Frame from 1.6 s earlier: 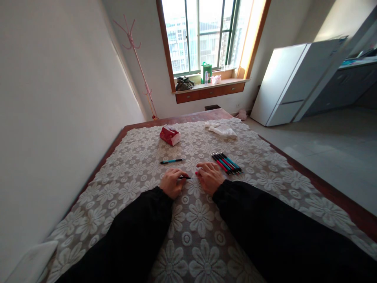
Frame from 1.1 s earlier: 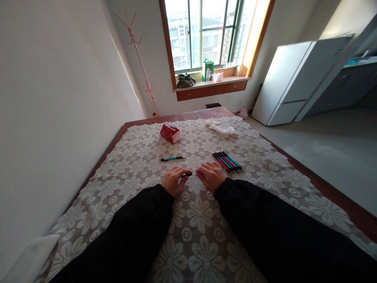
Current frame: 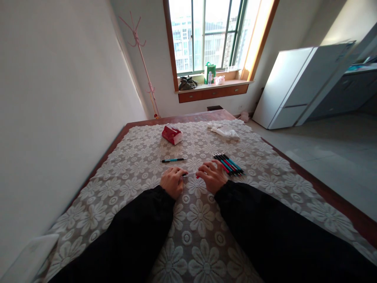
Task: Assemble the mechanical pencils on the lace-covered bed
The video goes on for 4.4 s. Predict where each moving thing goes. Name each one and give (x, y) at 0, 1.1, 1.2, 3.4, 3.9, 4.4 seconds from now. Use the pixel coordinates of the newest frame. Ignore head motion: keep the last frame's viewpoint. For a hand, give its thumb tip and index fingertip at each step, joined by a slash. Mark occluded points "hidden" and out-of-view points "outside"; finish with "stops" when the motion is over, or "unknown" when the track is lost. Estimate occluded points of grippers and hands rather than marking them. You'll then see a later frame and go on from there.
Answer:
red mechanical pencil: (198, 175) (201, 174) (201, 174) hidden hidden (200, 204)
left hand: (181, 178)/(188, 174) (192, 184)/(194, 179) (192, 183)/(196, 180) (190, 181)/(190, 178) stops

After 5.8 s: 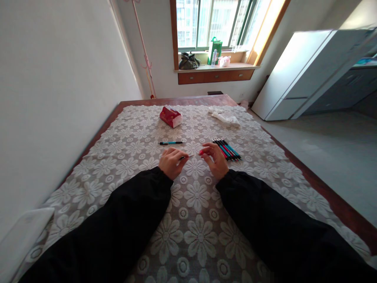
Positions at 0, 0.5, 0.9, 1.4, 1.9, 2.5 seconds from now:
red mechanical pencil: (203, 153) (203, 155) (203, 155) (195, 162) stops
right hand: (202, 155)/(202, 148) (205, 157)/(201, 156) (204, 158)/(200, 158) (196, 163)/(194, 163) stops

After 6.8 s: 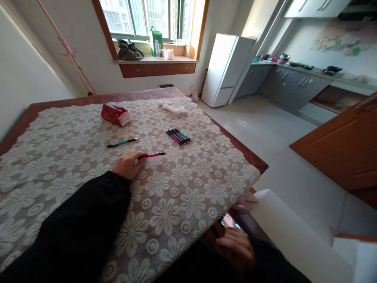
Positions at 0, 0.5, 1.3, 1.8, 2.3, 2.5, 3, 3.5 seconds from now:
red mechanical pencil: (151, 156) (147, 155) (147, 151) (146, 150) (142, 154) (161, 139) (167, 135) (171, 139)
turquoise mechanical pencil: (123, 143) (123, 143) (123, 143) (123, 143) (123, 143) (123, 143) (123, 144) (150, 148)
black pencil grip section: (141, 157) (139, 157) (143, 152) (139, 150) (137, 151) (157, 133) hidden hidden
black pencil grip section: (131, 141) (131, 141) (131, 141) (131, 141) (131, 141) (131, 141) (132, 141) (158, 143)
left hand: (145, 158)/(147, 156) (145, 157)/(147, 155) (140, 152)/(141, 156) (135, 150)/(137, 156) (133, 147)/(138, 152) (134, 149)/(135, 146) (117, 150)/(118, 144) (144, 152)/(144, 152)
right hand: (225, 240)/(218, 240) (150, 159)/(147, 152) (150, 151)/(150, 153) (151, 152)/(145, 149) (150, 160)/(142, 158) (162, 146)/(158, 144) (172, 140)/(170, 140) (150, 150)/(149, 149)

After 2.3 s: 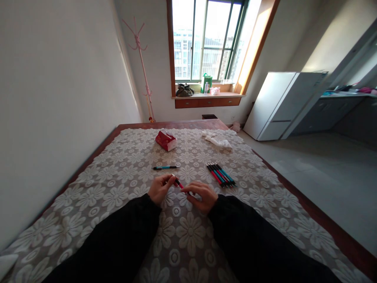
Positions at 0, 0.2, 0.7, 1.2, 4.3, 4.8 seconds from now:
red mechanical pencil: (181, 187) (201, 173) (207, 169) (211, 175) stops
turquoise mechanical pencil: (166, 167) (166, 167) (166, 168) (190, 182) hidden hidden
black pencil grip section: (177, 182) (199, 166) hidden hidden hidden hidden
black pencil grip section: (173, 167) (173, 167) (173, 167) (199, 178) hidden hidden
left hand: (175, 177)/(177, 182) (174, 178)/(175, 174) (160, 173)/(162, 167) (183, 186)/(183, 184) unknown
right hand: (188, 197)/(181, 191) (201, 181)/(197, 178) (212, 177)/(210, 176) (190, 186)/(189, 182) (184, 192)/(190, 190) (186, 187)/(190, 189)

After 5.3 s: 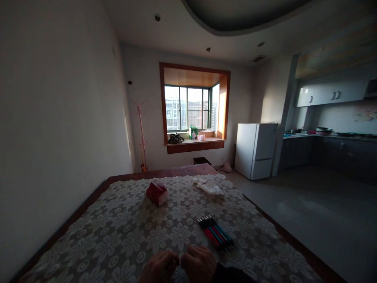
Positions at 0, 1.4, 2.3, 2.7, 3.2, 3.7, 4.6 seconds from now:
black pencil grip section: hidden (168, 258) (167, 264) (168, 266) (167, 268) stops
left hand: (173, 261)/(177, 265) (170, 259)/(171, 257) (170, 271)/(175, 261) (173, 272)/(179, 260) (168, 278)/(176, 268) (169, 274)/(175, 269) (173, 267)/(176, 269)
right hand: (180, 258)/(186, 263) (187, 265)/(186, 265) (189, 255)/(187, 260) (186, 260)/(183, 264) (186, 264)/(181, 258) (185, 268)/(184, 267) (189, 265)/(186, 264)

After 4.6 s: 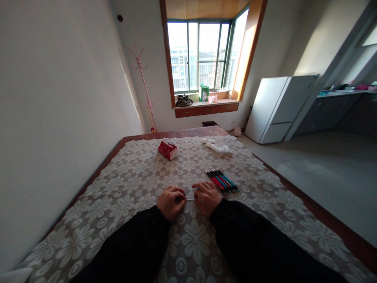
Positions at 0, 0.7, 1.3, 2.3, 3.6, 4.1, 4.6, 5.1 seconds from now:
right hand: (197, 199)/(194, 198) (196, 199)/(194, 199) (192, 202)/(192, 199) (197, 195)/(195, 196) (206, 194)/(200, 191) (201, 195)/(197, 194) (200, 198)/(198, 195) (203, 196)/(195, 188)

